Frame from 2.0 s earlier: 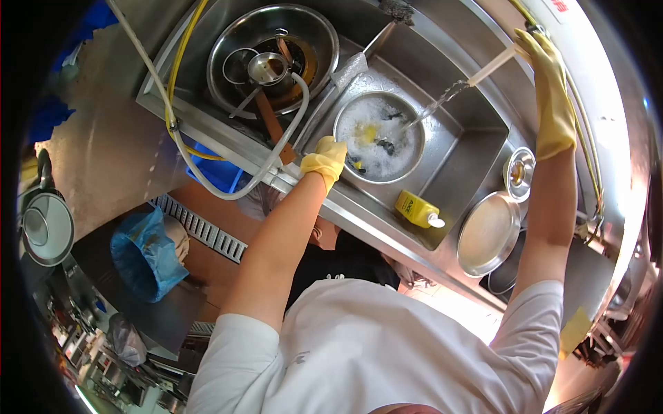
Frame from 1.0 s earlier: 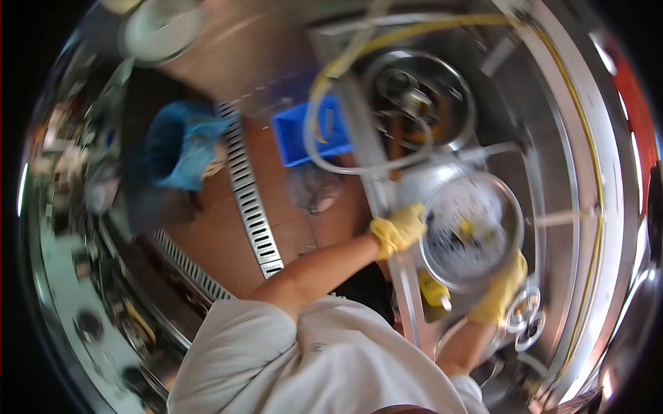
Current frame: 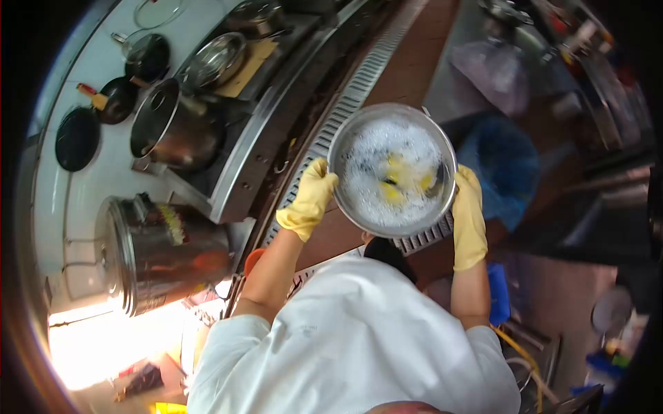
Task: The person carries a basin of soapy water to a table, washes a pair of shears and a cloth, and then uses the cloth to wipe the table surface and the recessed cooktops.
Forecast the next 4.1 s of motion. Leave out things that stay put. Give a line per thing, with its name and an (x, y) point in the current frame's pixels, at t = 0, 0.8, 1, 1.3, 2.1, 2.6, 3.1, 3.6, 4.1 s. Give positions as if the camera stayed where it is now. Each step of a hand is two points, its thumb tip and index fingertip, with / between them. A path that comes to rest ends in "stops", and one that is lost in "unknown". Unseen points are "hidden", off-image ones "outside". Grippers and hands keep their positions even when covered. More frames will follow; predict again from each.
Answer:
round steel basin: (392, 171) outside outside outside outside outside outside outside outside
yellow and black cloth: (399, 178) (361, 5) outside outside outside outside outside outside outside
left hand: (337, 178)/(337, 174) (320, 1)/(318, 0) outside outside outside outside outside outside outside
right hand: (453, 173)/(450, 168) outside/(394, 1) outside outside outside outside outside outside outside

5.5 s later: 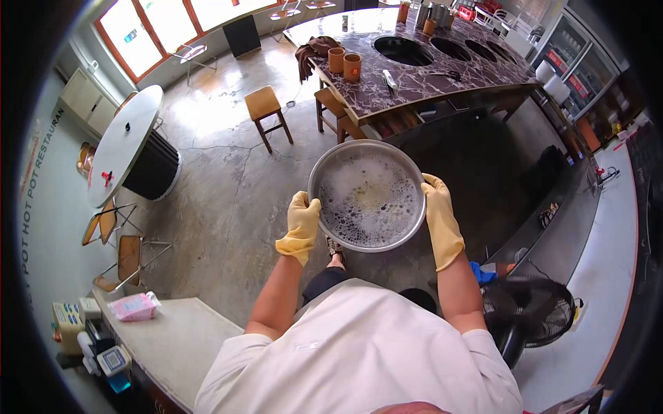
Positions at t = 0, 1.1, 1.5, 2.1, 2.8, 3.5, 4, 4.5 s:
round steel basin: (367, 196) (319, 180) (338, 175) (358, 180) (330, 186) stops
yellow and black cloth: (368, 197) (329, 175) (348, 169) (364, 177) (335, 194) (335, 194) (335, 194) hidden
black-handled shears: (445, 75) (445, 134) (450, 143) (384, 155) (381, 184) (381, 184) hidden hidden
slim silver handheld device: (390, 80) (390, 80) hidden hidden (427, 160) (504, 267) (458, 362) (472, 376)
left hand: (317, 202)/(317, 203) (333, 178)/(332, 179) (348, 175)/(349, 177) (355, 191)/(352, 193) (289, 263)/(289, 267) (370, 262)/(365, 264) (384, 284)/(380, 283) (416, 274)/(411, 273)
right hand: (421, 184)/(419, 177) (453, 134)/(456, 129) (457, 153)/(458, 150) (403, 159)/(401, 157) (406, 160)/(407, 173) (486, 279)/(479, 276) (445, 363)/(444, 362) (464, 377)/(462, 373)

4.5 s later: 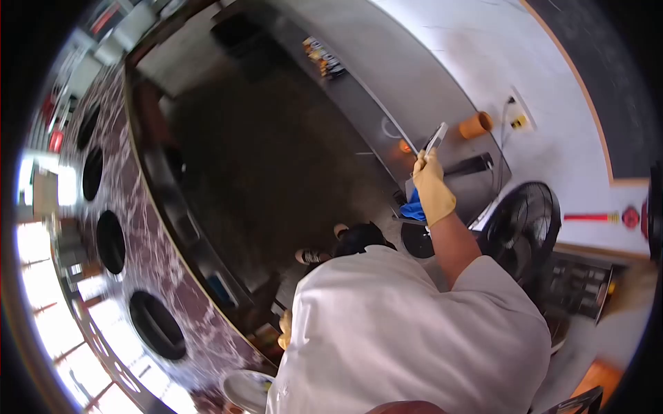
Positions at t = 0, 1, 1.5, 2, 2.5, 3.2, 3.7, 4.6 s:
slim silver handheld device: (435, 140) (488, 203) stops
orange cup: (474, 125) (474, 125) (497, 132) (477, 135) (390, 80) (484, 126) (481, 108) (464, 140)
left hand: (274, 291)/(274, 289) (266, 225)/(267, 222) (264, 239)/(266, 236) (258, 239)/(260, 236) (363, 94)/(376, 93) (433, 122)/(429, 109) (377, 159)/(375, 153) (466, 156)/(473, 123)
right hand: (433, 148)/(424, 152) (440, 163)/(438, 163) (498, 131)/(502, 132) (499, 129)/(496, 133) (377, 113)/(383, 106) (453, 140)/(463, 137) (476, 112)/(494, 98) (481, 163)/(502, 148)

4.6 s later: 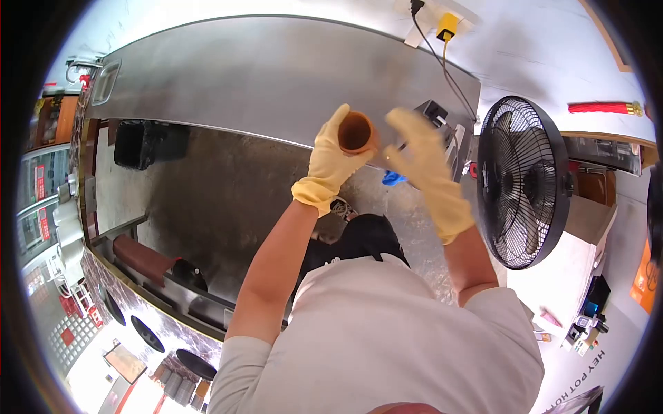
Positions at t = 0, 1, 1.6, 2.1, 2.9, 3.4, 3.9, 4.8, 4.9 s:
orange cup: (356, 134) (331, 97) (331, 89) (331, 89) (331, 89) (377, 130) hidden hidden hidden
black power adapter with cord: (431, 116) (410, 193) (440, 223) (443, 204) (437, 151) hidden hidden hidden hidden
left hand: (370, 152)/(347, 109) (334, 113)/(318, 75) (429, 173)/(438, 151) (231, 240)/(219, 234) (247, 284)/(248, 287) (221, 278)/(217, 274) (317, 345)/(315, 344) (396, 382)/(396, 381) (384, 395)/(385, 395)
right hand: (392, 145)/(401, 107) (419, 203)/(415, 180) (446, 238)/(456, 216) (448, 221)/(460, 195) (354, 121)/(360, 78) (375, 144)/(371, 112) (204, 272)/(207, 267) (344, 398)/(343, 398) (342, 402)/(341, 399)

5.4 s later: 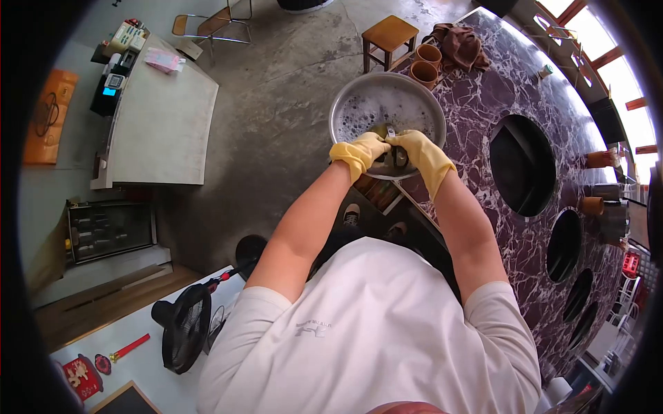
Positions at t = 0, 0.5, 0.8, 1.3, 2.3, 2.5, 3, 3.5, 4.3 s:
yellow and black cloth: (382, 132) (382, 132) (382, 132) (382, 132) (391, 140) (387, 131) (388, 133) (393, 115) (402, 109)
black-handled shears: (393, 148) (375, 132) (356, 133) (371, 114) (366, 105) (365, 105) (367, 112) (385, 124) (367, 111)
left hand: (392, 148)/(387, 149) (366, 141)/(371, 140) (348, 145)/(355, 140) (362, 135)/(370, 120) (358, 116)/(364, 113) (355, 115)/(362, 112) (357, 124)/(360, 121) (386, 139)/(384, 141) (368, 129)/(372, 127)
right hand: (386, 136)/(385, 140) (397, 141)/(399, 137) (382, 141)/(387, 133) (381, 124)/(376, 130) (396, 122)/(401, 123) (377, 134)/(394, 121) (395, 126)/(393, 120) (385, 112)/(387, 106) (400, 99)/(400, 95)

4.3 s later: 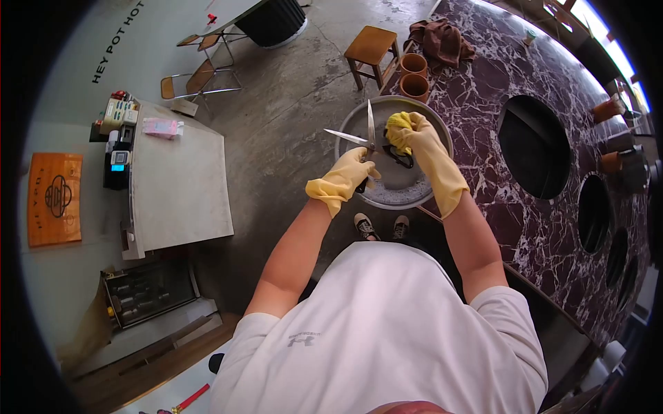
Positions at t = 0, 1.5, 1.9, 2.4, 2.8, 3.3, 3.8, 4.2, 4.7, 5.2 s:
yellow and black cloth: (399, 135) (414, 141) (416, 124) (362, 132) (354, 121) (388, 132) (433, 137) (499, 155) (521, 204) (571, 213)
black-handled shears: (368, 144) (505, 202) (514, 218) stops
left hand: (373, 165)/(376, 160) (387, 126)/(392, 125) (364, 99)/(367, 94) (357, 119)/(374, 118) (385, 122)/(394, 123) (394, 127)/(404, 129) (365, 123)/(374, 121) (427, 112)/(437, 106) (458, 141)/(464, 143) (490, 163)/(491, 158)
right hand: (394, 126)/(394, 120) (501, 203)/(511, 195) (416, 129)/(397, 134) (375, 129)/(371, 119) (374, 138)/(372, 125) (383, 136)/(385, 132) (395, 126)/(391, 122) (484, 115)/(478, 117) (530, 147)/(524, 149) (533, 179)/(528, 178)

